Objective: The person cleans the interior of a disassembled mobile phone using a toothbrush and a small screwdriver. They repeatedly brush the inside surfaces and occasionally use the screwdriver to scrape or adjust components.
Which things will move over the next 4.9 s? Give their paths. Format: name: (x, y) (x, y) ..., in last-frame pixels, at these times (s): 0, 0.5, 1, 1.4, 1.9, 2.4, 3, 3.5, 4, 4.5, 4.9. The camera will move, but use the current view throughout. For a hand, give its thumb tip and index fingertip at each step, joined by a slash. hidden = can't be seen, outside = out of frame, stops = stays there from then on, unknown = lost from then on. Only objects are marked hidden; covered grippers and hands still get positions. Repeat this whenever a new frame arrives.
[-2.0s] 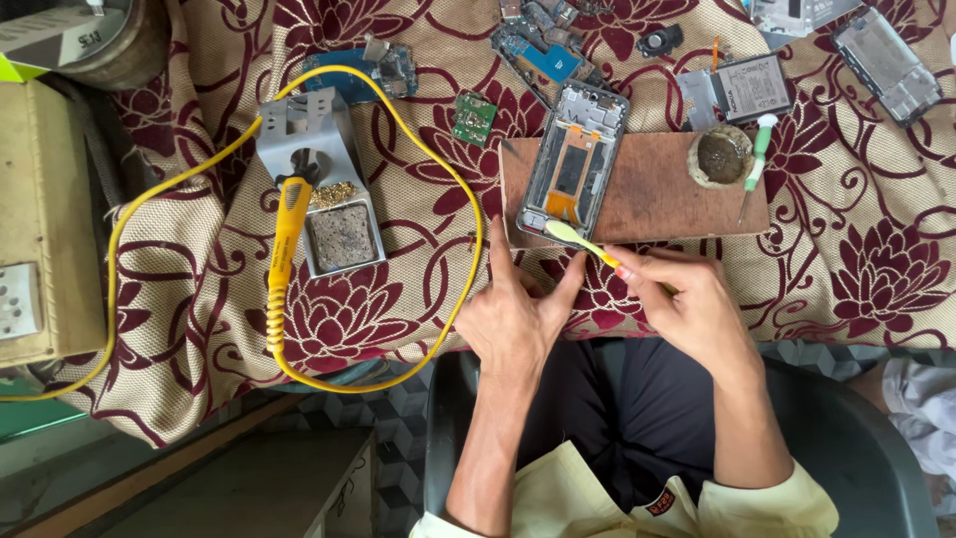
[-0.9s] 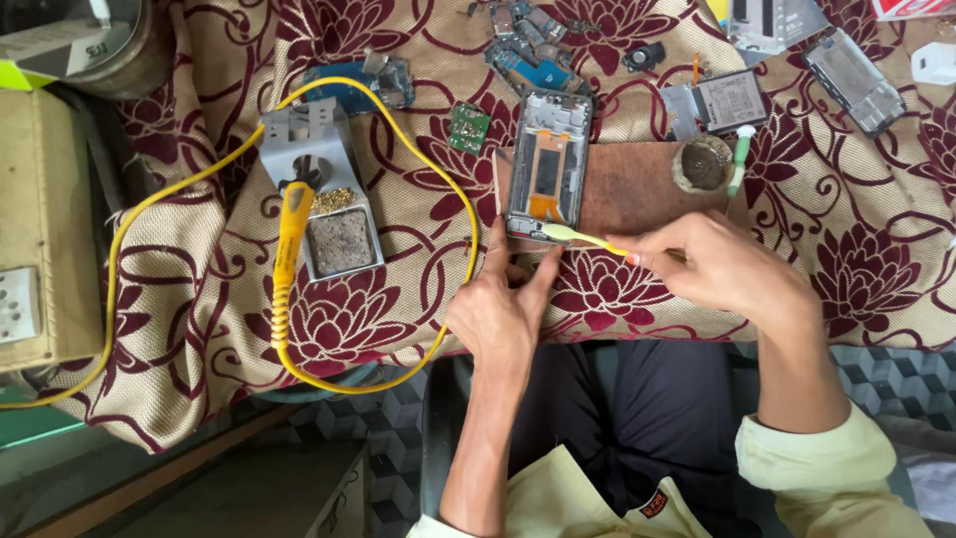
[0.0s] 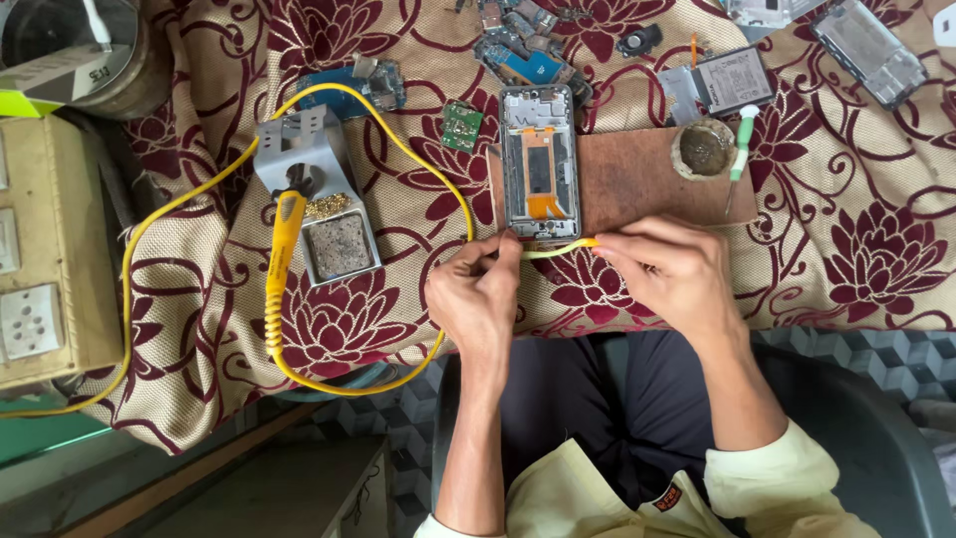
open phone frame with orange flex cable: (539, 163) (516, 158) (503, 183) (504, 201) (506, 195) (519, 201) (514, 202) (498, 201) (493, 191) stops
yellow and green toothbrush: (589, 242) (601, 245) (793, 153) (762, 144) stops
small green screwdriver: (739, 155) (739, 155) (739, 155) (739, 155) (739, 155) (739, 155) (739, 155) (740, 143) (597, 306) (585, 319) (582, 316)
small round metal tin: (704, 149) (704, 149) (704, 149) (719, 182) (681, 166) (648, 171) stops
left hand: (508, 239)/(501, 237) (504, 238)/(497, 239) (486, 229)/(487, 236) (489, 249)/(502, 245) (488, 243)/(503, 237) (514, 250)/(527, 224) (504, 251)/(520, 228) (491, 248)/(507, 231) (486, 235)/(504, 224) (496, 235)/(508, 221) (502, 233)/(509, 221)
right hand: (610, 250)/(611, 236) (623, 254)/(625, 242) (793, 177)/(809, 158) (738, 192)/(760, 136) (713, 166)/(722, 156) (723, 210)/(720, 196) (744, 185)/(734, 170) (723, 157)/(730, 149) (583, 286)/(590, 266) (576, 295)/(581, 281) (570, 293)/(577, 279)

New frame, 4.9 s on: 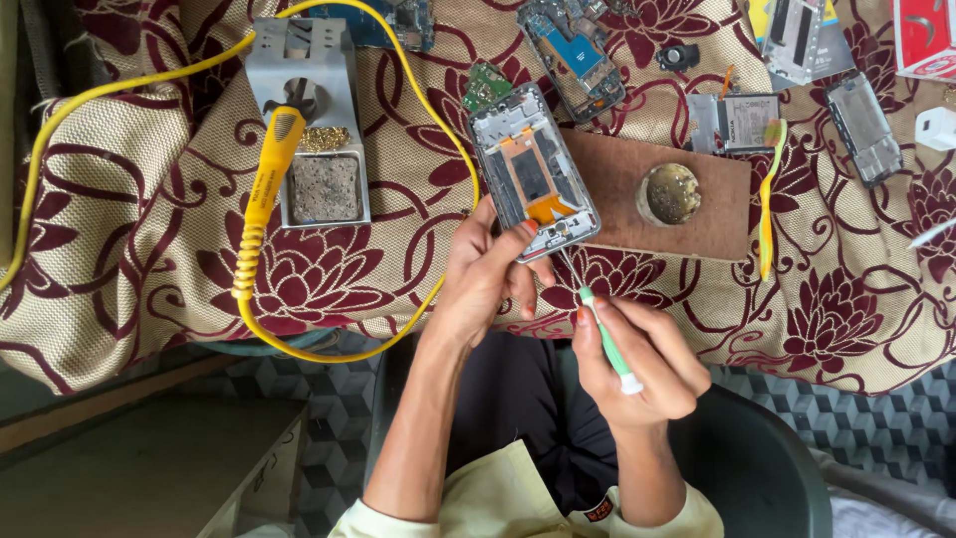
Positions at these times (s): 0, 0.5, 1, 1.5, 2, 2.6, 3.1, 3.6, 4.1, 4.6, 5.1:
open phone frame with orange flex cable: (533, 172) (529, 171) (541, 170) (515, 157) (490, 165) (485, 162) (493, 166) (499, 168) (485, 168) (481, 159) (488, 160)
small green screwdriver: (603, 329) (604, 297) (652, 274) (620, 301) (585, 281) (673, 276) (682, 271) (649, 272) (615, 268) (613, 290) (608, 316)
left hand: (529, 221)/(533, 210) (543, 237)/(544, 203) (553, 245)/(548, 198) (551, 234)/(537, 199) (525, 213)/(540, 234) (509, 210)/(529, 212) (516, 212)/(531, 210) (531, 217)/(546, 239) (523, 216)/(539, 251) (498, 201)/(528, 217) (503, 206)/(533, 223)
right hand: (593, 302)/(607, 289) (608, 294)/(595, 280) (620, 292)/(621, 271) (584, 286)/(570, 273) (563, 281)/(553, 258) (600, 283)/(606, 260) (589, 273)/(594, 249) (583, 273)/(579, 240) (598, 257)/(567, 224) (598, 285)/(596, 258) (564, 295)/(565, 274)

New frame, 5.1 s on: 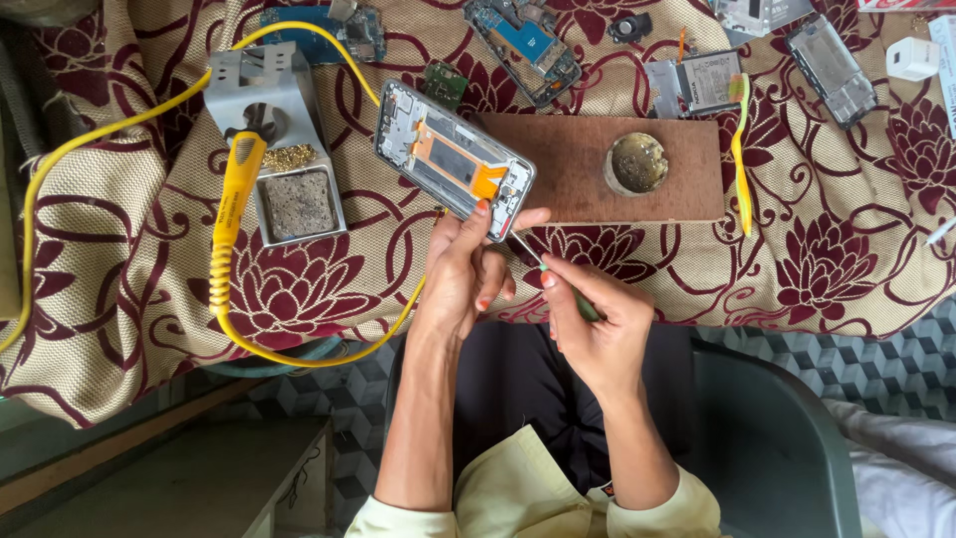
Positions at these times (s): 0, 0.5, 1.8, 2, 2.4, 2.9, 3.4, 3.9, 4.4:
open phone frame with orange flex cable: (454, 158) (459, 161) (478, 159) (462, 166) (446, 177) (450, 175) (450, 170) (471, 160) (439, 175)
small green screwdriver: (556, 276) (540, 283) (566, 274) (562, 279) (545, 274) (547, 277) (546, 282) (549, 276) (601, 259)
left hand: (475, 200)/(508, 213) (487, 203)/(523, 207) (503, 214)/(525, 210) (498, 211)/(526, 208) (476, 211)/(524, 228) (479, 210)/(528, 228) (477, 208)/(522, 228) (489, 214)/(510, 209) (471, 211)/(504, 213)
right hand: (548, 276)/(545, 256) (542, 271)/(515, 263) (575, 275)/(556, 258) (565, 262)/(548, 246) (544, 279)/(540, 253) (542, 281)/(537, 256) (544, 281)/(539, 254) (555, 281)/(539, 263) (607, 262)/(596, 242)

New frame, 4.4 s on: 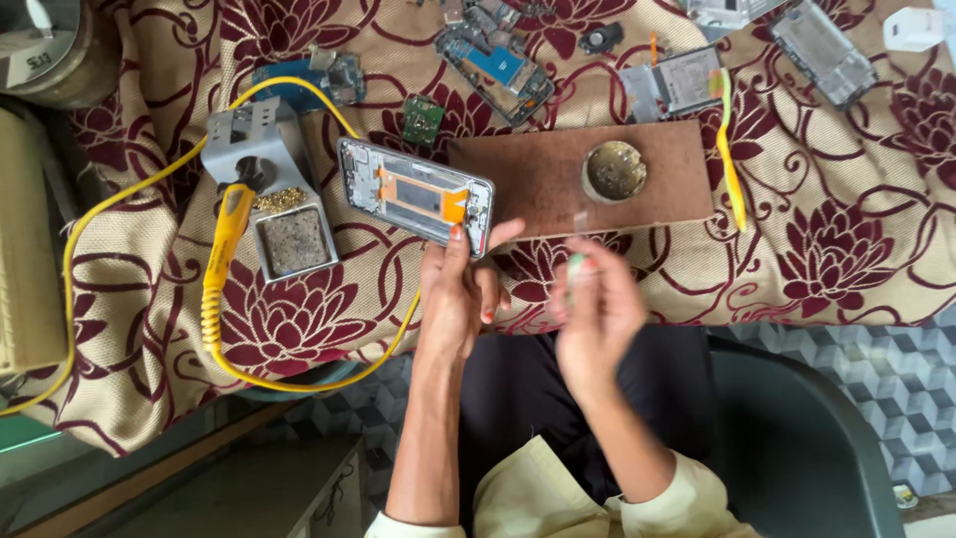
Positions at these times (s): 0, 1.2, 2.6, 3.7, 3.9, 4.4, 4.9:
open phone frame with orange flex cable: (417, 196) (575, 245) (497, 207) (529, 177) stops
yellow and green toothbrush: (724, 149) (718, 163) (643, 228) (504, 249) (514, 234) stops
small green screwdriver: (577, 265) (789, 140) stops
left hand: (449, 227)/(485, 226) (553, 331)/(595, 278) (487, 283)/(395, 205) (502, 253)/(400, 162) (505, 254)/(396, 166) (508, 243)/(384, 168) (511, 246)/(392, 166)
right hand: (588, 267)/(576, 248) (741, 206)/(737, 181) (646, 259)/(655, 246) (535, 291)/(513, 254) (546, 263)/(538, 260) (539, 264)/(520, 233) (548, 257)/(541, 254)

